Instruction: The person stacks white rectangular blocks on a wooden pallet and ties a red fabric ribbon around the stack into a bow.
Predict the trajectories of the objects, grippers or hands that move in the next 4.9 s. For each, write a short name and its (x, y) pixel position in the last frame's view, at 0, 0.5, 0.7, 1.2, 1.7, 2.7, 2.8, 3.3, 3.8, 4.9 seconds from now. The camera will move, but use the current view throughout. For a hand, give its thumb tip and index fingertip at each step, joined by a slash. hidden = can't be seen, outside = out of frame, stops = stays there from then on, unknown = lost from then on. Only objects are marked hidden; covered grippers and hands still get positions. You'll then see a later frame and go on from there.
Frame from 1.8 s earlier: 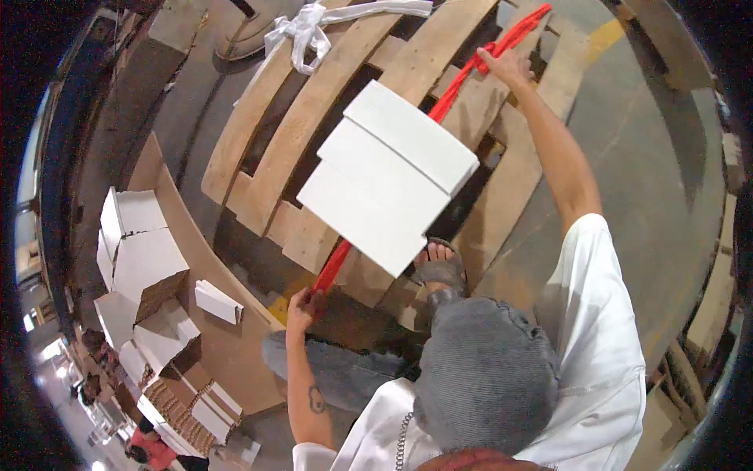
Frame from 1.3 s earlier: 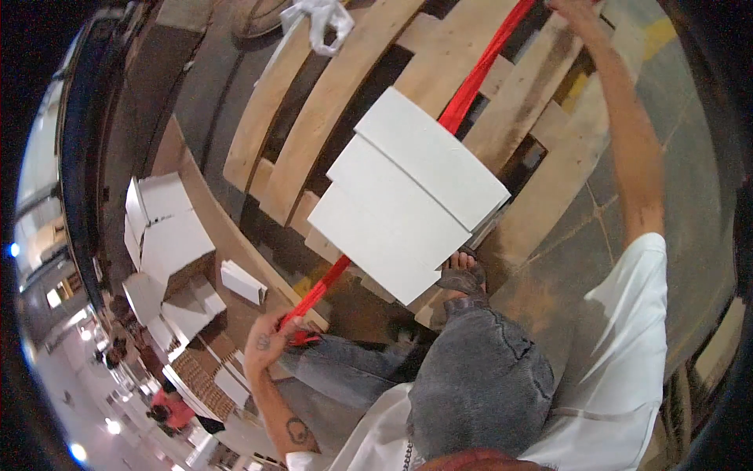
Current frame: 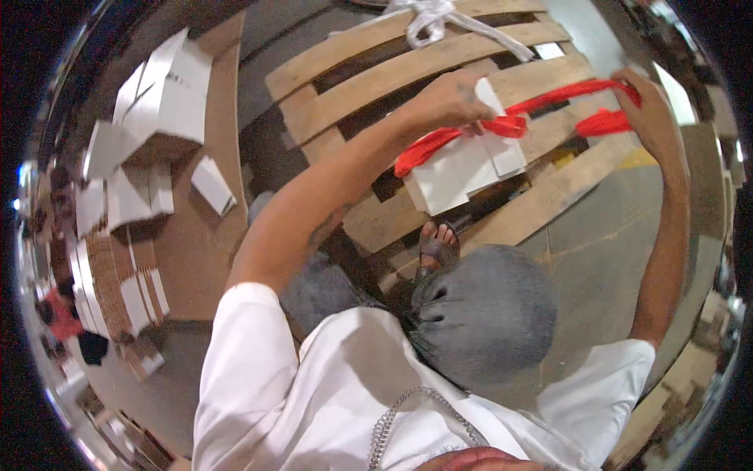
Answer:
red fabric ribbon: (500, 124) (499, 112) (486, 113) (485, 126) (485, 134) (479, 60) (449, 39) (122, 156) (359, 178) (456, 166)
left hand: (498, 117)/(494, 95) (443, 155)/(429, 127) (446, 149)/(432, 131) (425, 144)/(422, 136) (425, 158)/(423, 147) (460, 158)/(463, 150) (458, 157)/(464, 146) (420, 183)/(433, 156) (202, 242)/(206, 215) (397, 200)/(395, 194)
right hand: (621, 90)/(620, 78) (620, 78)/(620, 72) (618, 77)/(615, 63) (656, 77)/(659, 73) (667, 64)/(670, 60) unknown

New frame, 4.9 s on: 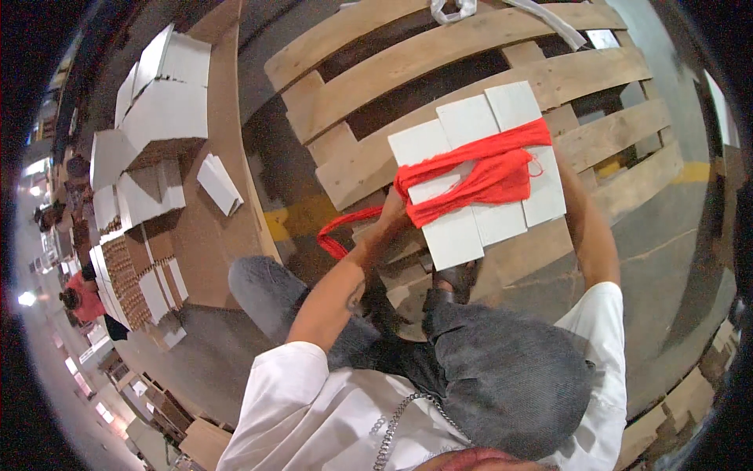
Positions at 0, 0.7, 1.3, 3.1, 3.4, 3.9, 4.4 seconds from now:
red fabric ribbon: (482, 171) (482, 200) (493, 177) (502, 171) (484, 177) (481, 191) (501, 181)
left hand: (413, 202)/(411, 195) (415, 209)/(412, 202) (419, 199)/(415, 193) (419, 231)/(411, 198) (416, 237)/(394, 179) (436, 245)/(392, 181) (408, 197)/(444, 178)
right hand: (517, 135)/(514, 137) (525, 157)/(522, 154) (530, 140)/(528, 138) (648, 146)/(649, 151) (572, 140)/(570, 115) (562, 149)/(556, 127) (542, 153)/(546, 143)

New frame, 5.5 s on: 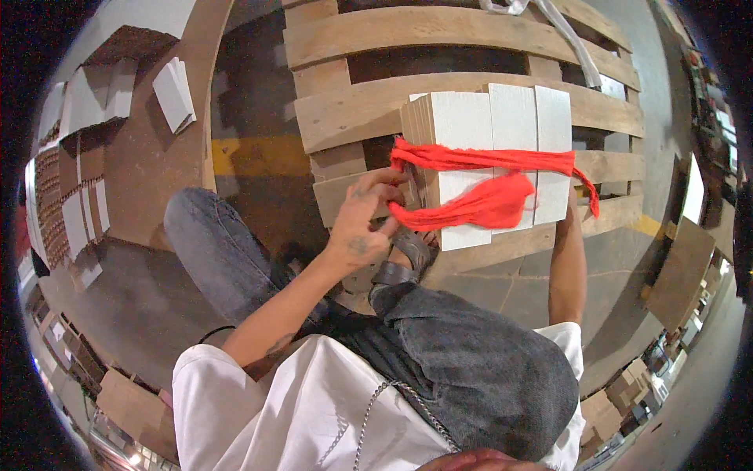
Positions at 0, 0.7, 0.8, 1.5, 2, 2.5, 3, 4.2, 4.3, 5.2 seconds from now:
red fabric ribbon: (482, 177) (461, 158) (447, 156) (475, 208) (431, 166) (488, 149) (482, 151) (469, 153) (471, 155) (490, 154)
left hand: (395, 214)/(399, 187) (324, 157)/(336, 153) (323, 160)/(333, 156) (440, 204)/(465, 173) (373, 191)/(385, 176) (390, 179)/(407, 141) (387, 177)/(406, 147) (380, 164)/(386, 139) (380, 166)/(388, 144) (335, 120)/(358, 108)
right hand: (541, 160)/(544, 156) (532, 156)/(536, 151) (532, 155)/(536, 149) (554, 182)/(527, 166) (542, 185)/(540, 176) (564, 166)/(563, 145) (564, 158)/(563, 148) (508, 165)/(508, 153) (501, 168)/(501, 157) (596, 167)/(578, 153)

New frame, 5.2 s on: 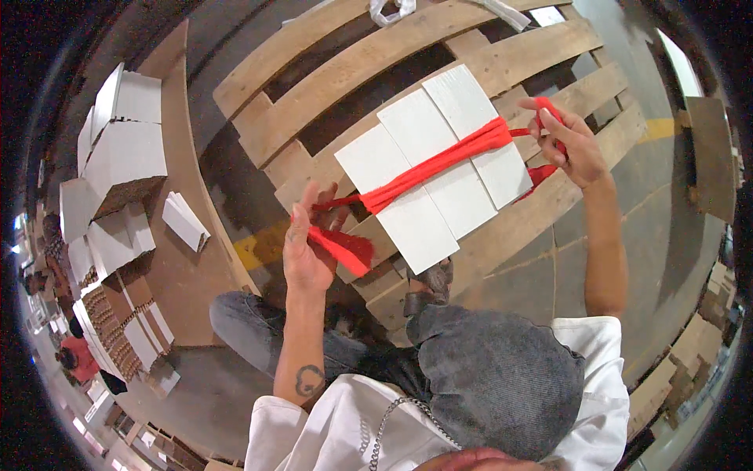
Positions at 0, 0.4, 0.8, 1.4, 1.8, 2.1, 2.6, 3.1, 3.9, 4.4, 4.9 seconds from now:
red fabric ribbon: (435, 166) (442, 166) (441, 169) (450, 172) (446, 178) (443, 170) (403, 195) (380, 208) (388, 206) (375, 173) (402, 197)
stack of white rectangular blocks: (435, 166) (435, 166) (441, 168) (448, 171) (449, 176) (449, 166) stops
left hand: (297, 204)/(316, 182) (358, 218)/(348, 233) (382, 216)/(382, 214) (406, 222)/(389, 206) (410, 224)/(392, 217) (366, 211)/(353, 214) (361, 222)/(358, 201) (414, 238)/(421, 218) (383, 228)/(386, 206) (403, 205)/(390, 186) (394, 200)/(386, 179)
right hand: (551, 114)/(530, 111) (514, 148)/(550, 168) (508, 165)/(510, 167) (512, 154)/(513, 162) (516, 155)/(516, 162) (551, 110)/(542, 121) (484, 198)/(505, 187) (331, 182)/(358, 177) (402, 184)/(409, 176) (389, 185)/(415, 175) (393, 198)/(421, 195)

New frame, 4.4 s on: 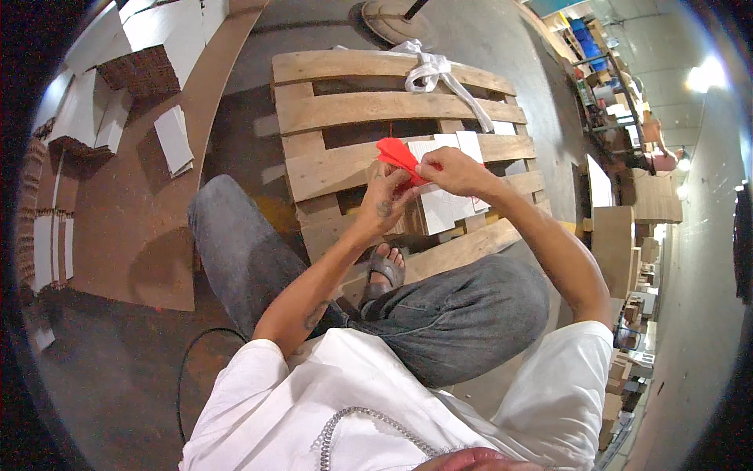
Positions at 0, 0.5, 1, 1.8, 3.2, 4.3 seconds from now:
red fabric ribbon: (406, 165) (413, 188) (402, 179) (438, 176) (416, 167) (401, 186)
left hand: (415, 192)/(410, 177) (401, 191)/(402, 175) (387, 173)/(395, 170) (369, 157)/(376, 166) (377, 170)/(384, 190) (363, 192)/(371, 209)
right hand: (419, 172)/(428, 176) (415, 183)/(428, 189) (420, 174)/(419, 173) (437, 174)/(427, 175) (427, 178)/(425, 172) (442, 160)/(451, 176)

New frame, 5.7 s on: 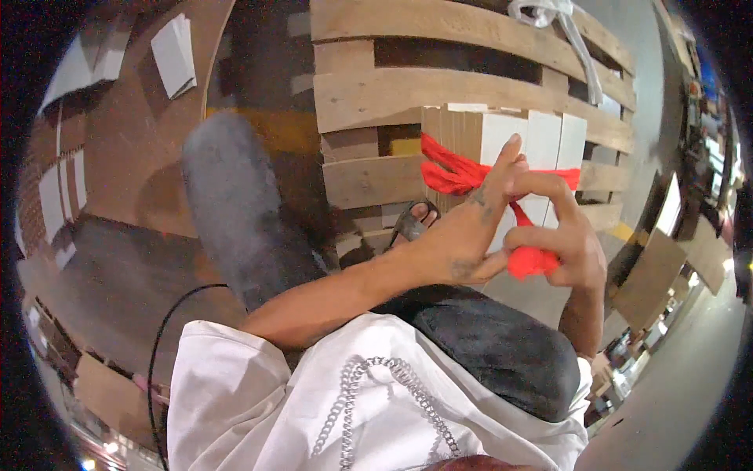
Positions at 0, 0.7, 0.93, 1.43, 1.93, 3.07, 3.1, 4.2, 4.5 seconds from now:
red fabric ribbon: (468, 177) (445, 194) (466, 161) (472, 164) (484, 228) (486, 176) (484, 176) (482, 169) (478, 167)
left hand: (515, 245)/(531, 166) (523, 225)/(535, 206) (521, 226)/(531, 207) (517, 234)/(527, 215) (490, 215)/(503, 196) (466, 188)/(476, 169) (466, 188)/(475, 168) (467, 195)/(480, 178) (468, 192)/(469, 178)
right hand: (530, 260)/(521, 240) (457, 200)/(469, 190) (468, 180)/(507, 173) (506, 184)/(503, 168) (504, 190)/(494, 185) (486, 192)/(492, 179) (485, 193)/(491, 178) (490, 172)/(487, 188) (484, 182)/(479, 191)

